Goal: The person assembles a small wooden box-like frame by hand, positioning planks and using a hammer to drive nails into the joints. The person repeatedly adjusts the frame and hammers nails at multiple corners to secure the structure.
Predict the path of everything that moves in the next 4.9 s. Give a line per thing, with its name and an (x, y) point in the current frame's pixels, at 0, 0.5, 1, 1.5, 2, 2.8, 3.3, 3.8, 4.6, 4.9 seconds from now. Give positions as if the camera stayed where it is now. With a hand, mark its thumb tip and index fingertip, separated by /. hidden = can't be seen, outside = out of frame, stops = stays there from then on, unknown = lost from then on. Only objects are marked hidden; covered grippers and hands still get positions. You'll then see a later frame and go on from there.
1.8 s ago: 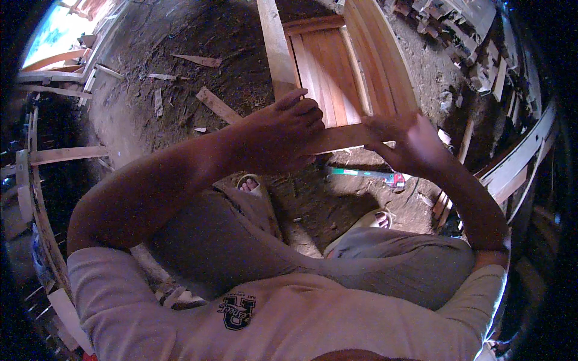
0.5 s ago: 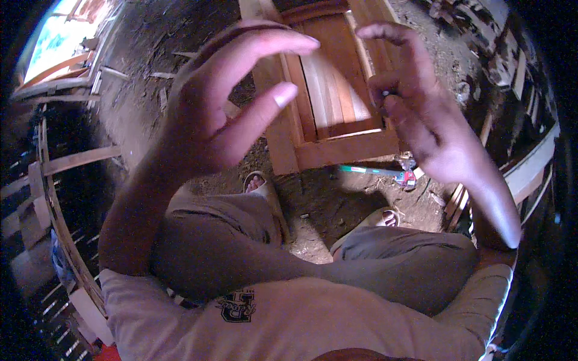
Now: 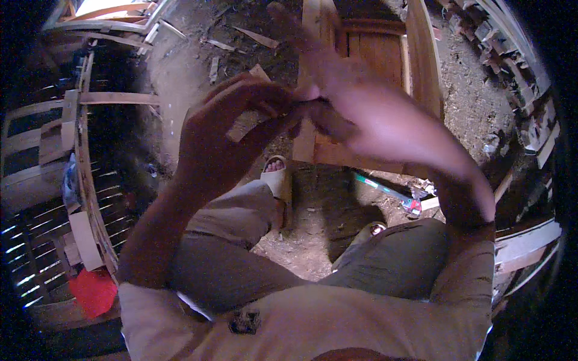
green-handled claw hammer: (374, 184) (374, 184) (374, 184) (375, 182) (359, 223) (330, 98) (324, 99) (317, 95) (312, 97) (311, 99)
small metal nail: (307, 100) (305, 145) (262, 130) (273, 132) (287, 136) (312, 142) (319, 143) hidden hidden hidden
short wooden plank: (354, 157) (354, 157) (354, 157) (354, 157) (354, 157) (339, 157) (336, 153) (329, 151) stops
left hand: (283, 119)/(286, 99) (288, 144)/(289, 134) (262, 122)/(262, 119) (268, 136)/(267, 127) (277, 130)/(274, 112) (303, 143)/(309, 136) (311, 145)/(315, 139) (313, 142)/(317, 137) (311, 141)/(317, 135) (315, 144)/(321, 138)
right hand: (313, 108)/(282, 29) (309, 164)/(295, 56) (398, 202)/(403, 190) (397, 196)/(399, 185) (416, 246)/(414, 227) (353, 150)/(377, 146) (343, 155)/(370, 151) (339, 150)/(370, 146) stops

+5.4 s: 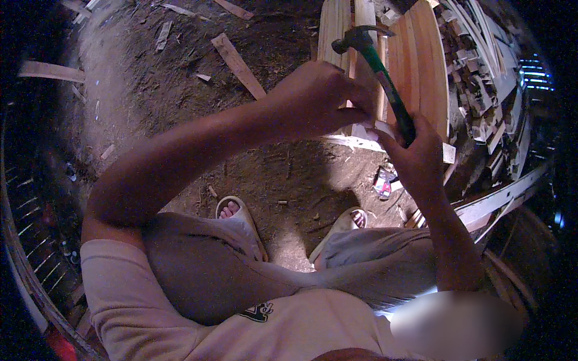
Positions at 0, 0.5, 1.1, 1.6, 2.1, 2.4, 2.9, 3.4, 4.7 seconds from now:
green-handled claw hammer: (378, 70) (379, 71) (378, 72) (422, 84) (400, 161) (405, 162) (446, 166) (391, 163) (404, 163)
short wooden plank: (383, 129) (382, 130) (385, 130) (418, 146) stops
right hand: (375, 134)/(401, 131) (375, 134)/(400, 130) (373, 133)/(400, 134) (433, 157)/(433, 149) (414, 228)/(422, 209) (415, 231)/(425, 212) (422, 235)/(435, 216) (410, 234)/(421, 213) (413, 232)/(424, 216)

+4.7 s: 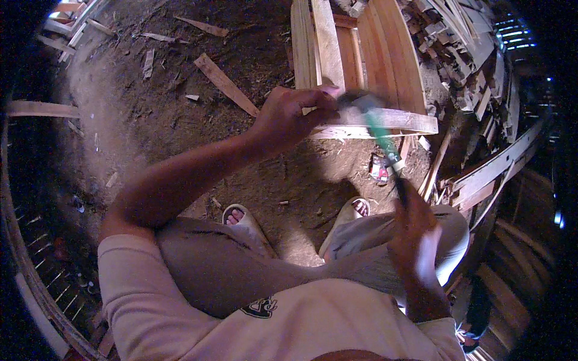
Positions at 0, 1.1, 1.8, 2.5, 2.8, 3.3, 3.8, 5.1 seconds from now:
green-handled claw hammer: (384, 140) (398, 79) (391, 80) (389, 80) (382, 80) (385, 79) (376, 81) (375, 80)
short wooden plank: (386, 119) (386, 119) (373, 111) (373, 113) (372, 113) (372, 114) (376, 115) (372, 117)
left hand: (329, 116)/(331, 111) (314, 124)/(356, 100) (317, 118)/(350, 113) (317, 111)/(352, 113) (316, 110)/(350, 111) (315, 121)/(347, 114) (311, 115)/(342, 108) (316, 116)/(347, 112)
right hand: (406, 204)/(414, 186) (373, 136)/(401, 111) (368, 132)/(388, 109) stops

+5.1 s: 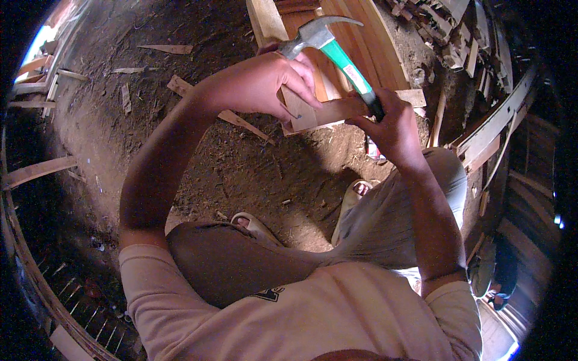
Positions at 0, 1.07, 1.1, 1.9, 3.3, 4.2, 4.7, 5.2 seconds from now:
green-handled claw hammer: (344, 64) (413, 52) (421, 52) (373, 112) (441, 112) (358, 25) (334, 34) (335, 36)
short wooden plank: (344, 108) (362, 105) (362, 105) (337, 109) (339, 106) (346, 110) (339, 107) (337, 108)
left hand: (287, 120)/(318, 108) (381, 175)/(375, 147) (386, 162)/(380, 133) (366, 92)/(361, 92) (366, 93)/(374, 100) (329, 217)/(338, 200) (305, 136)/(315, 90) (308, 128)/(315, 98)
right hand: (353, 121)/(362, 95) (407, 95)/(414, 91) (413, 94)/(418, 92) (398, 172)/(396, 150) (425, 196)/(431, 169) (366, 85)/(379, 75) (341, 98)/(364, 89) (343, 101)/(359, 85)

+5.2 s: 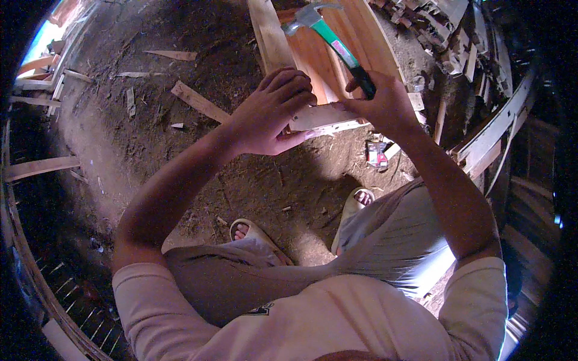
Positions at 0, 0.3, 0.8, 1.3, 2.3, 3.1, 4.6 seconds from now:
green-handled claw hammer: (334, 42) (334, 46) (336, 48) (340, 48) (343, 65) (342, 64) (393, 141)
left hand: (308, 132)/(314, 102) (308, 133)/(315, 102) (314, 139)/(318, 101) (316, 132)/(327, 104) (313, 141)/(339, 106) (314, 132)/(342, 106) (320, 129)/(332, 108)
right hand: (342, 106)/(358, 90) (338, 107)/(356, 92) (341, 106)/(361, 90) (347, 101)/(362, 95) (369, 126)/(366, 95) (372, 120)/(371, 101) (407, 191)/(404, 161)

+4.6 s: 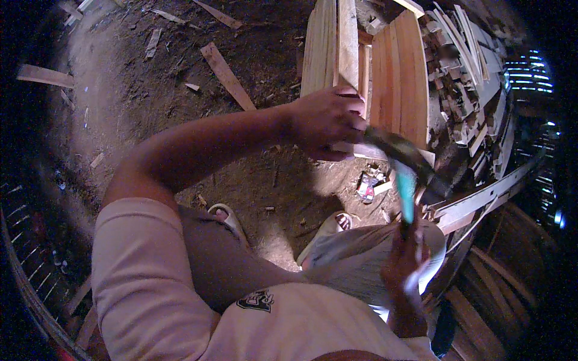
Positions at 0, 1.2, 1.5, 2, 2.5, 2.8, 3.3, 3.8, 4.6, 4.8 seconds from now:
green-handled claw hammer: (406, 188) (457, 230) (456, 220) (402, 188) (454, 218) (426, 168) (411, 111) (410, 108) (398, 173) (388, 181)
short wooden plank: (379, 140) (387, 152) (386, 151) (379, 153) (385, 150) (383, 149) (380, 146) (379, 146) (373, 148) (373, 148)
left hand: (349, 153)/(368, 140) (348, 157)/(375, 145) (351, 156)/(375, 143) (351, 155)/(368, 140) (349, 154)/(377, 142) (346, 152)/(365, 131) (344, 149)/(359, 136) (343, 150)/(362, 133) (342, 156)/(357, 128) (343, 150)/(351, 128)
right hand: (402, 232)/(411, 208) (413, 245)/(429, 231) (408, 242)/(426, 221) (399, 232)/(415, 210) (414, 241)/(423, 226) (395, 218)/(406, 212) (389, 160)/(407, 141) (390, 160)/(405, 141) (406, 229)/(411, 213) (394, 236)/(397, 219)

